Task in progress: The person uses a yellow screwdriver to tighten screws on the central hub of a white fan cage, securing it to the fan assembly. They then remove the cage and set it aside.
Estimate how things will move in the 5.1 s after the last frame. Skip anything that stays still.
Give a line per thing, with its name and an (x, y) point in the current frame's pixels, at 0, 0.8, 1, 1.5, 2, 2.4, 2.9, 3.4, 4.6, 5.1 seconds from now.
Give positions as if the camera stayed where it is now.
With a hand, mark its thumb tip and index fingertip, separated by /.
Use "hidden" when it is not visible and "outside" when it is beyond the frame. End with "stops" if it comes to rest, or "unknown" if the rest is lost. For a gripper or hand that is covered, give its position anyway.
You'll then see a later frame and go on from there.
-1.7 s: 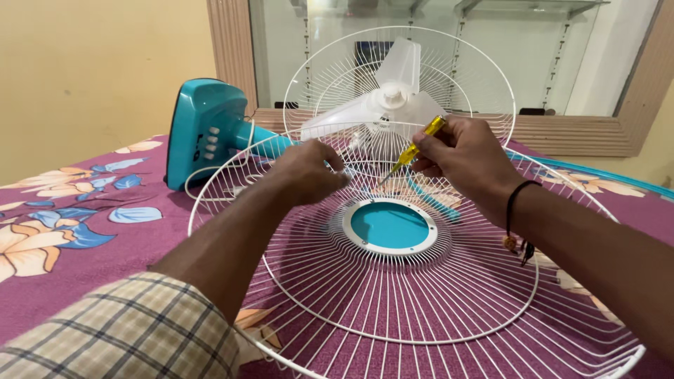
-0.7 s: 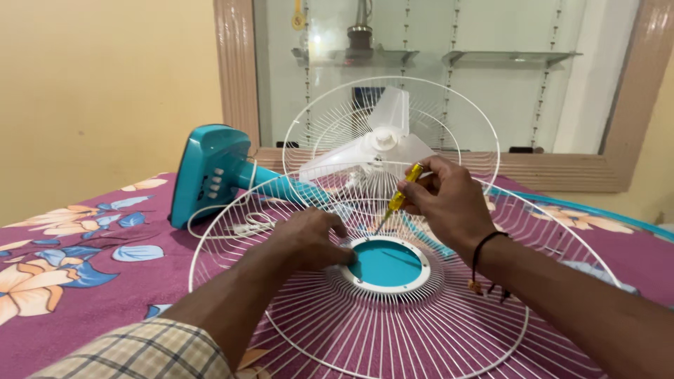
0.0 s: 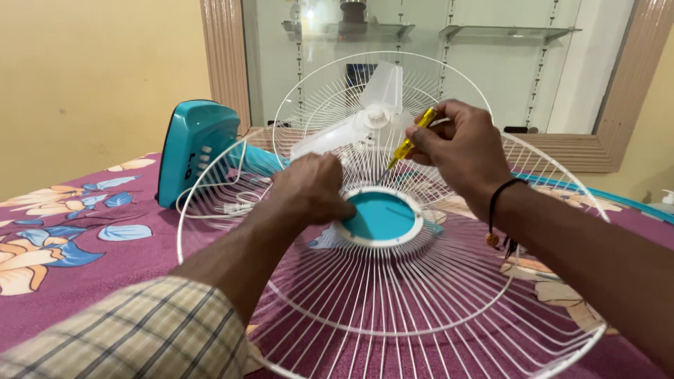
yellow screwdriver: (406, 145) (400, 161) (393, 136) (392, 145) (387, 152) (387, 153) (374, 152) (375, 153) (372, 153) (363, 147)
left hand: (347, 215)/(332, 203) (372, 245)/(332, 183) (374, 249)/(331, 185) (367, 231)/(331, 188) (309, 192)/(319, 172) (309, 192)/(318, 168) stops
right hand: (412, 130)/(416, 128) (406, 143)/(408, 143) (400, 118)/(403, 119) (398, 128)/(403, 128) (393, 134)/(398, 135) (390, 139)/(394, 130) (376, 144)/(376, 114) (380, 142)/(372, 106) (371, 143)/(371, 118) (357, 134)/(349, 116)

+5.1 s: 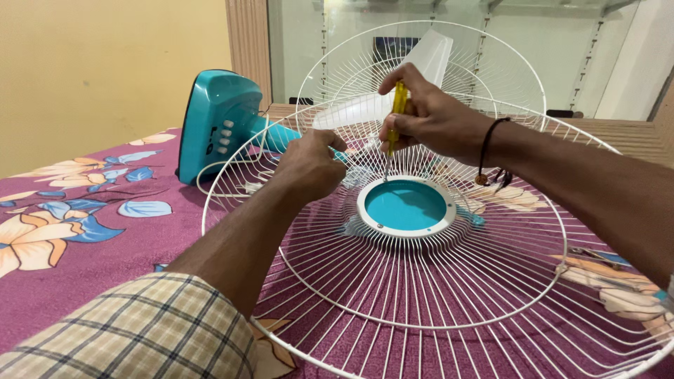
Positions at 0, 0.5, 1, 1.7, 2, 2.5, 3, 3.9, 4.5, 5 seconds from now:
yellow screwdriver: (395, 128) (400, 133) (394, 131) (401, 133) (398, 126) (397, 129) (396, 129) (422, 137) (417, 138) (408, 135)
right hand: (389, 113)/(381, 93) (387, 110)/(398, 98) (385, 112)/(384, 98) (397, 107)/(399, 107) (391, 105)/(406, 92) (394, 114)/(400, 103) (397, 116)/(388, 115) (424, 108)/(440, 119) (418, 113)/(432, 117) (406, 113)/(421, 111)

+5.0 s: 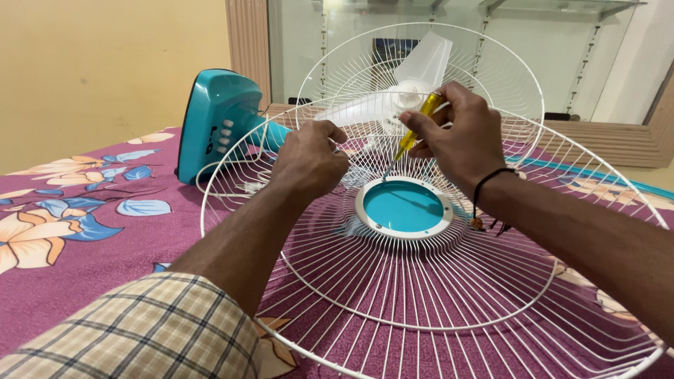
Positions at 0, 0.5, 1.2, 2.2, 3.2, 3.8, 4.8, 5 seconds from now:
yellow screwdriver: (411, 135) (392, 133) (402, 134) (386, 153) (406, 150) (422, 145) (417, 154) (418, 155)
white wire fan cage with teal hub: (403, 207) (404, 208) (404, 210) (411, 228) stops
left hand: (340, 164)/(340, 144) (341, 163)/(340, 144) (338, 163)/(336, 143) (338, 162)/(336, 142) (338, 162)/(334, 145) (356, 176)/(355, 161) (359, 199)/(360, 185) (361, 200)/(360, 185)
right hand: (409, 113)/(423, 111) (386, 114)/(394, 107) (393, 116)/(417, 110) (375, 136)/(376, 127) (405, 132)/(387, 132) (417, 124)/(433, 128) (411, 132)/(428, 137) (409, 134)/(428, 137)

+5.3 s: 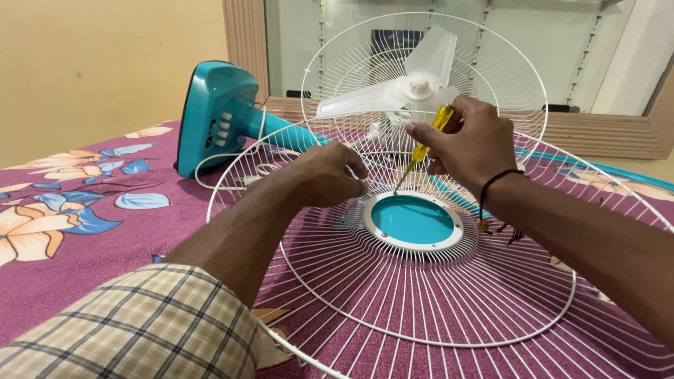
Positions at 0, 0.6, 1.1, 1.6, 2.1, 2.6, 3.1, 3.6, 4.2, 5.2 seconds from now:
yellow screwdriver: (421, 149) (420, 149) (427, 140) (443, 138) (429, 150) (428, 150) (425, 150) (414, 145) (407, 141) (435, 143)
right hand: (413, 128)/(437, 132) (410, 123)/(426, 111) (428, 122)/(431, 122) (451, 114)/(455, 122) (429, 128)/(438, 136) (427, 130)/(438, 136) (420, 142)/(435, 120) (400, 143)/(421, 87) (394, 143)/(400, 99) (431, 126)/(454, 116)

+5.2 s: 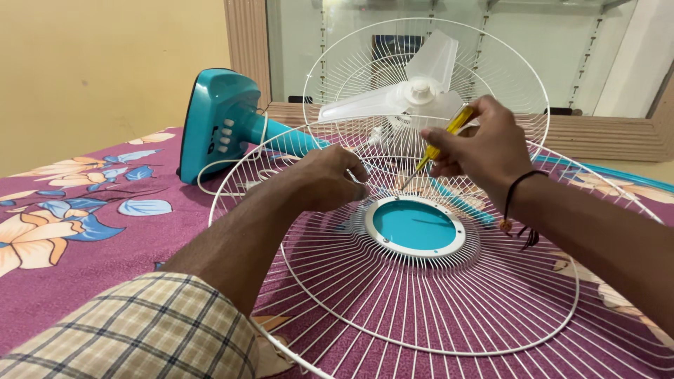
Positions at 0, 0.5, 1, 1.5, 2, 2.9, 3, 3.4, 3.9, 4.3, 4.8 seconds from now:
yellow screwdriver: (434, 148) (427, 155) (421, 152) (400, 149) (430, 138) (426, 153) (426, 153) (410, 148) (438, 130) (433, 156) (431, 155)
right hand: (429, 131)/(452, 121) (415, 141)/(444, 125) (413, 145)/(430, 120) (400, 149)/(387, 96) (428, 124)/(444, 93) (416, 143)/(445, 112) (414, 145)/(443, 114) (404, 146)/(399, 108) (443, 117)/(465, 86) (431, 141)/(465, 119) (425, 142)/(458, 118)

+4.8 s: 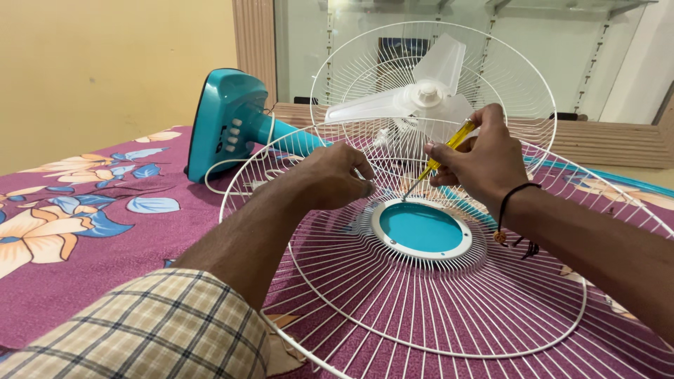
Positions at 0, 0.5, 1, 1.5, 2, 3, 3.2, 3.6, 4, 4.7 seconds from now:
yellow screwdriver: (438, 159) (429, 153) (455, 142) (443, 159) (440, 159) (416, 151) (414, 150) (440, 147) (436, 156) (420, 152)
right hand: (433, 145)/(466, 122) (426, 151)/(432, 117) (454, 125)/(477, 105) (438, 142)/(467, 130) (435, 143)/(467, 128) (413, 154)/(420, 99) (420, 155)/(401, 104) (438, 137)/(465, 105) (434, 145)/(466, 118) (421, 155)/(417, 117)

